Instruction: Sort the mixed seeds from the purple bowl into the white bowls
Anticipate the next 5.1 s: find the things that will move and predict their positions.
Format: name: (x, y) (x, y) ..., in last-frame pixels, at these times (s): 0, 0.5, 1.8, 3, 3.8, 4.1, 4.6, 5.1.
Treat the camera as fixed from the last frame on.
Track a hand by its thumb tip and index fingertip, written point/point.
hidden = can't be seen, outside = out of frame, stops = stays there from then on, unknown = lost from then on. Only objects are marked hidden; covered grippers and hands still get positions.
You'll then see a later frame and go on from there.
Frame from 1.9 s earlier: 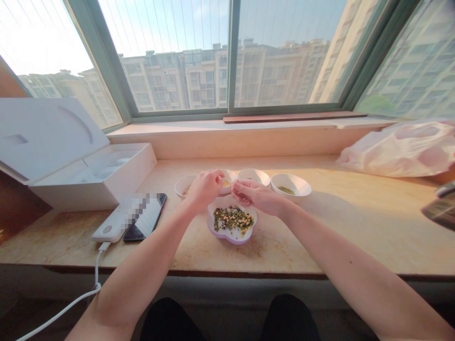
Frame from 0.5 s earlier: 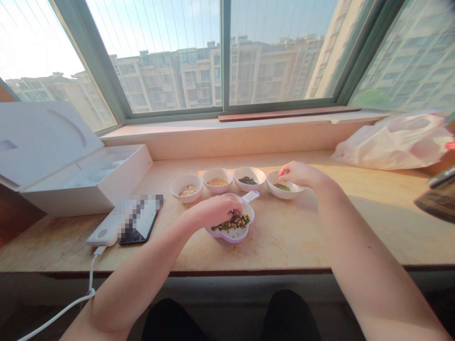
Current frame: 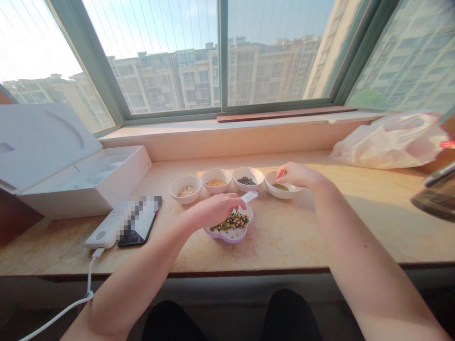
left hand: (227, 209)/(245, 212) (230, 200)/(248, 197) (224, 215)/(229, 219) (224, 207)/(242, 205) (234, 199)/(247, 192) (226, 197)/(234, 191) unknown
right hand: (278, 183)/(277, 183) (259, 172)/(258, 173) (277, 181)/(276, 183) (267, 175)/(265, 174) (230, 202)/(237, 206) (232, 190)/(234, 192) (246, 176)/(243, 180) (246, 179)/(243, 178)

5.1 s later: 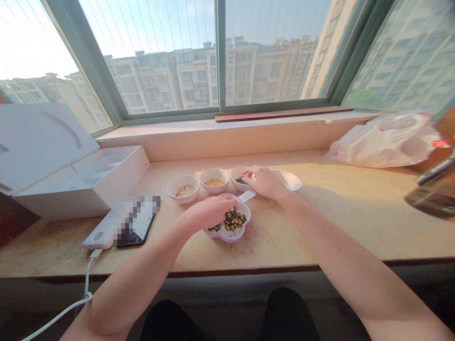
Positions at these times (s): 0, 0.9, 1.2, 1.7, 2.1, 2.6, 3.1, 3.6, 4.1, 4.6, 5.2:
left hand: (227, 211)/(234, 213) (221, 182)/(216, 172) (226, 187)/(221, 176) (226, 191)/(229, 187) (234, 233)/(238, 219) (230, 216)/(234, 222) (231, 218)/(233, 223) (235, 205)/(232, 206) (230, 192)/(227, 194) (232, 194)/(228, 194) (222, 224)/(228, 221)
right hand: (244, 178)/(241, 177) (230, 182)/(228, 181) (225, 190)/(226, 187) (238, 172)/(237, 176) (267, 177)/(266, 177) (274, 182)/(278, 185) (274, 185)/(275, 187) (256, 172)/(256, 174) (229, 193)/(228, 198) (228, 193)/(230, 199) (233, 185)/(236, 185)

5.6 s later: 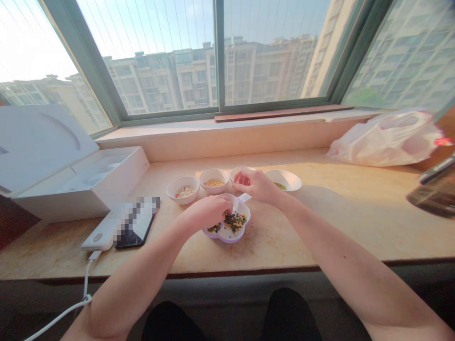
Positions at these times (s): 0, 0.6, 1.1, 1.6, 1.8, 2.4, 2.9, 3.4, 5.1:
mixed seeds: (229, 218) (228, 219) (228, 221) (226, 220) (226, 220) (218, 220) (220, 221) stops
left hand: (223, 212)/(227, 218) (224, 210)/(229, 217) (226, 208)/(228, 215) (218, 182)/(220, 186) (215, 180)/(220, 180) (213, 180)/(216, 181) (214, 182)/(217, 187) (216, 183)/(220, 185) (216, 181)/(219, 184)
right hand: (232, 187)/(236, 186) (234, 186)/(235, 186) (272, 169)/(272, 174) (270, 178)/(270, 177) (238, 184)/(236, 184) (211, 229)/(207, 221) (213, 226)/(213, 228) (216, 215)/(218, 216) (221, 220)/(215, 218)

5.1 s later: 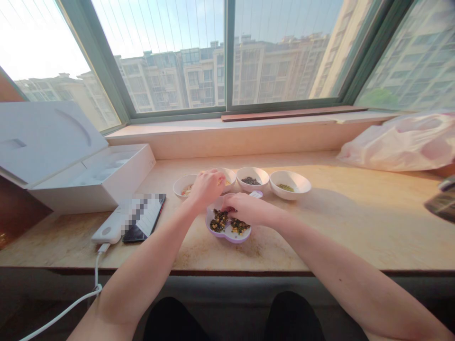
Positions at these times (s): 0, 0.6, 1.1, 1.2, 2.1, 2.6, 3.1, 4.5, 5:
left hand: (222, 180)/(225, 183) (222, 182)/(226, 185) (224, 182)/(227, 186) (224, 182)/(227, 186) (223, 179)/(223, 186) (223, 180)/(219, 189) (225, 180)/(222, 189) (229, 218)/(233, 221) (228, 214)/(237, 220)
right hand: (226, 219)/(220, 217) (230, 209)/(224, 213) (229, 192)/(229, 188) (230, 190)/(230, 186) (229, 211)/(233, 205) (236, 230)/(240, 221) (239, 214)/(240, 220) (258, 172)/(256, 172) (255, 174)/(253, 173)

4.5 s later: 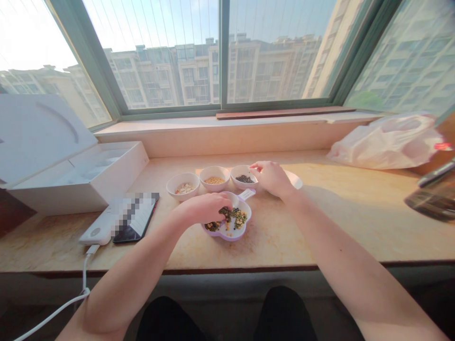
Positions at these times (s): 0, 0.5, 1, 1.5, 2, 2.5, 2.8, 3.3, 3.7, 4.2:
mixed seeds: (227, 217) (226, 217) (227, 218) (226, 219) (227, 219) (226, 219) (217, 218) (221, 216) (224, 216) (225, 218)
left hand: (223, 216)/(227, 219) (222, 212)/(231, 218) (221, 209)/(233, 216) (225, 211)/(233, 215) (228, 203)/(231, 208) (213, 175)/(217, 175) (212, 176)/(217, 178) (217, 182)/(221, 186) (220, 183)/(223, 191) (218, 183)/(223, 185)
right hand: (252, 171)/(250, 171) (249, 172)/(247, 171) (248, 172)/(246, 172) (247, 172)/(246, 172) (247, 172)/(245, 172) (221, 204)/(218, 201) (211, 232)/(209, 212) (217, 216)/(219, 219) (221, 212)/(215, 218) (222, 208)/(215, 213)

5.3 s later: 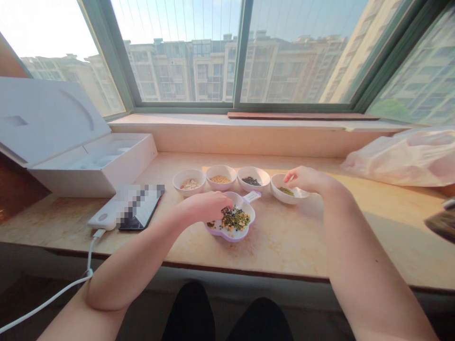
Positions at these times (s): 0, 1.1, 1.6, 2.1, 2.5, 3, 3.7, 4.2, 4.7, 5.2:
right hand: (290, 188)/(285, 187) (273, 178)/(274, 180) (267, 172)/(268, 175) (233, 188)/(237, 198) (254, 173)/(253, 174) (261, 174)/(254, 172) (257, 175)/(253, 173) (237, 189)/(233, 193) (233, 196)/(236, 200) (243, 180)/(243, 181)

